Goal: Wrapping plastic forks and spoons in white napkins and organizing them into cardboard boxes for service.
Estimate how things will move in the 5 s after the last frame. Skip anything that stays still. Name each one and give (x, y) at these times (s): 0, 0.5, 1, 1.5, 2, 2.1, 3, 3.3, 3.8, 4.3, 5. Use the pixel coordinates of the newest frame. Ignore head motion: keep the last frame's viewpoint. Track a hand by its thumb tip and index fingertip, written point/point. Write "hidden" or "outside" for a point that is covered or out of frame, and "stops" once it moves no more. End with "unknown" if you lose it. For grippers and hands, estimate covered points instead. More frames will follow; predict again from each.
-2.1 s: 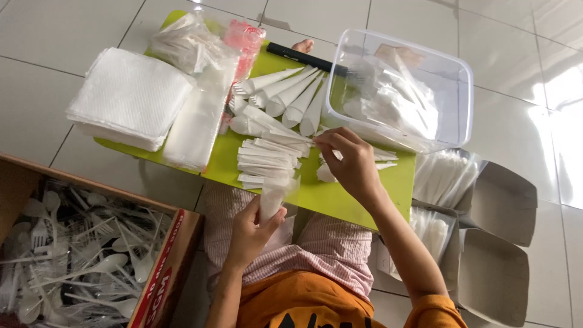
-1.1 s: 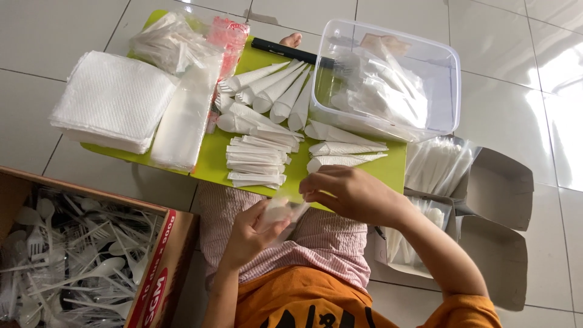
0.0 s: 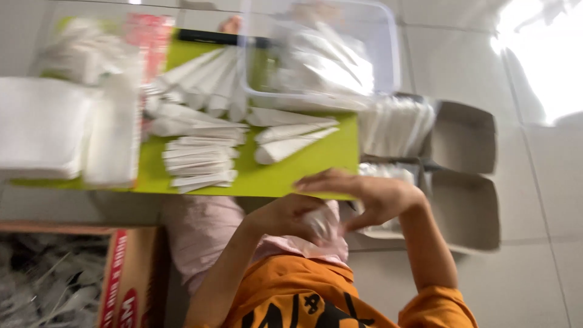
bagged napkin-wrapped cutlery set: (322, 226) (403, 222) (379, 185) (370, 180) hidden hidden hidden hidden hidden hidden hidden
bagged napkin-wrapped cutlery set: hidden hidden hidden hidden hidden hidden (313, 68) (230, 122) (184, 207) (197, 208) (213, 218)
paper-wrapped toothpick: hidden hidden hidden hidden hidden hidden hidden hidden hidden (208, 149) (230, 177)
left hand: (316, 245)/(323, 216) (388, 214)/(392, 199) (375, 234)/(375, 214) (365, 232)/(365, 213) (380, 182)/(388, 163) (325, 126)/(328, 94) (314, 127)/(270, 67) (257, 158)/(229, 122) (207, 208)/(193, 197) (207, 208)/(205, 200) (225, 225)/(222, 204)
right hand: (337, 232)/(303, 195) (436, 224)/(427, 221) (381, 182)/(386, 170) (374, 204)/(378, 200) (383, 92)/(385, 83) (346, 75)/(349, 41) (296, 97)/(311, 47) (218, 161)/(232, 115) (219, 156)/(219, 145) (219, 147)/(219, 147) (253, 156)/(248, 153)

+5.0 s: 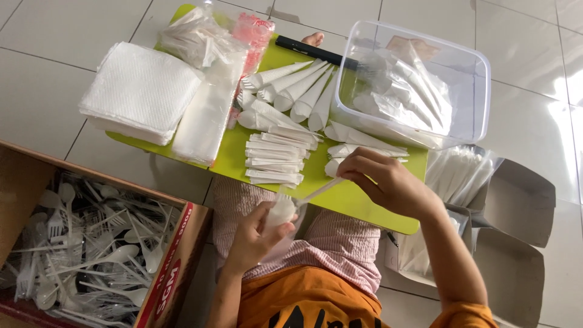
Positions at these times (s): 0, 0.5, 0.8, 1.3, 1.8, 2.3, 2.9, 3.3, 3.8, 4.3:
bagged napkin-wrapped cutlery set: (280, 220) (294, 225) (297, 218) (333, 220) (443, 225) (443, 244) (416, 238) hidden hidden hidden
paper-wrapped toothpick: (320, 190) (315, 223) (319, 226) hidden hidden hidden hidden hidden hidden hidden
left hand: (290, 229)/(289, 210) (305, 238)/(305, 210) (305, 231)/(306, 208) (338, 232)/(336, 214) (432, 241)/(428, 217) (469, 219)/(483, 216) (419, 239)/(432, 234) (468, 274)/(483, 270) (350, 148)/(354, 113) (356, 153)/(351, 115)
right hand: (345, 178)/(340, 174) (316, 206)/(312, 205) (321, 209)/(322, 207) (373, 227)/(367, 218) (462, 247)/(480, 223) (440, 253)/(441, 256) (421, 261)/(432, 259) (439, 233)/(449, 235) (410, 121)/(413, 99) (390, 114)/(391, 100)

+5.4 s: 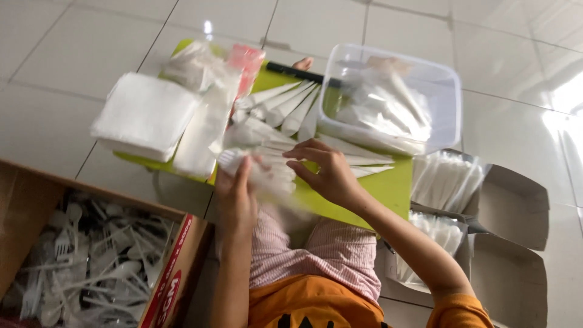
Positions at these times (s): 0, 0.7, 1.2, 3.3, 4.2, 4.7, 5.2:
bagged napkin-wrapped cutlery set: (255, 178) (251, 228) (259, 222) (417, 276) (429, 233) (429, 233) hidden
paper-wrapped toothpick: hidden (266, 155) (283, 183) hidden hidden hidden hidden
left hand: (257, 170)/(247, 153) (255, 210)/(254, 200) (271, 214)/(267, 198) (406, 258)/(416, 264) (398, 275)/(400, 271) (407, 274)/(412, 273) (329, 140)/(322, 113)
right hand: (290, 162)/(287, 156) (277, 155)/(275, 154) (307, 166)/(297, 168) (454, 275)/(444, 267) (434, 229)/(434, 220) (423, 254)/(436, 248) (405, 101)/(411, 82)

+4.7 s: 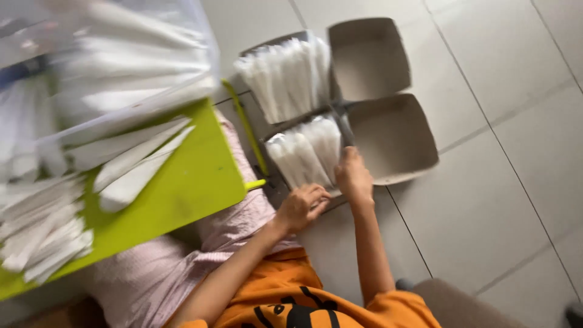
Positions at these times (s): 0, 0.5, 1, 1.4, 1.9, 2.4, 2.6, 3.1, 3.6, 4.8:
bagged napkin-wrapped cutlery set: hidden hidden outside outside (67, 324) (76, 307) (73, 310) (102, 282) (130, 273) (152, 266)
paper-wrapped toothpick: hidden hidden hidden hidden hidden (22, 241) (30, 252) (59, 299) (94, 279) hidden
left hand: (325, 206)/(329, 202) (107, 166)/(65, 141) (114, 168)/(70, 140) outside outside (67, 324)/(61, 308) (68, 324)/(62, 309) (91, 309)/(90, 293) (119, 280)/(119, 271) (153, 255)/(147, 238)
right hand: (338, 168)/(347, 153) (178, 38)/(156, 9) (153, 22)/(141, 4) (12, 257)/outside (71, 227)/(58, 224) (35, 234)/(31, 233) (44, 245)/(31, 244) (74, 274)/(65, 277) (108, 261)/(98, 264) (131, 268)/(141, 255)

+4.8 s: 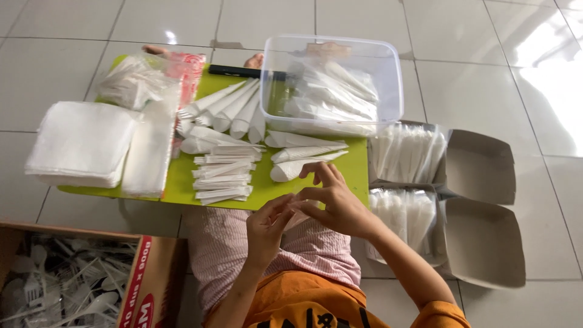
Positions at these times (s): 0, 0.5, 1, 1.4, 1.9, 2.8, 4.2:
bagged napkin-wrapped cutlery set: (296, 215) (400, 197) (388, 211) (379, 214) (384, 213) hidden hidden
bagged napkin-wrapped cutlery set: hidden hidden hidden hidden hidden (320, 85) (218, 212)
left hand: (294, 210)/(294, 196) (397, 202)/(392, 187) (384, 190)/(382, 181) (383, 224)/(383, 212) (395, 236)/(400, 216) (295, 127)/(293, 101) (213, 225)/(234, 216)
right hand: (296, 206)/(299, 202) (389, 219)/(398, 197) (380, 233)/(388, 226) (377, 243)/(390, 243) (385, 249)/(386, 248) (329, 96)/(327, 79) (255, 155)/(255, 152)

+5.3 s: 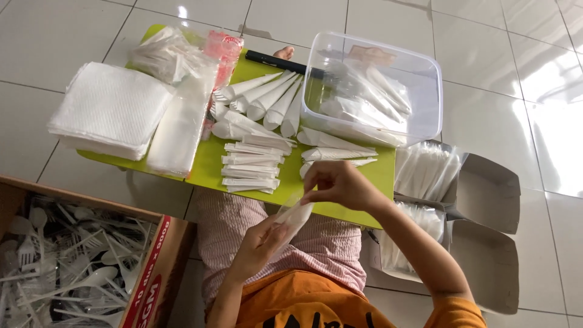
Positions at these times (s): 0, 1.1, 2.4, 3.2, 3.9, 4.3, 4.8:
bagged napkin-wrapped cutlery set: (290, 223) (315, 234) (410, 168) (424, 163) hidden hidden hidden
bagged napkin-wrapped cutlery set: hidden hidden hidden hidden (364, 99) (366, 56) (230, 195)
left hand: (285, 229)/(294, 217) (308, 231)/(317, 229) (417, 167)/(416, 164) (448, 175)/(467, 174) (342, 134)/(339, 97) (349, 115)/(324, 67) (223, 188)/(212, 177)
right hand: (304, 201)/(308, 192) (333, 225)/(329, 214) (397, 181)/(402, 180) (417, 167)/(423, 163) (378, 112)/(380, 96) (363, 89)/(385, 70) (283, 159)/(282, 141)

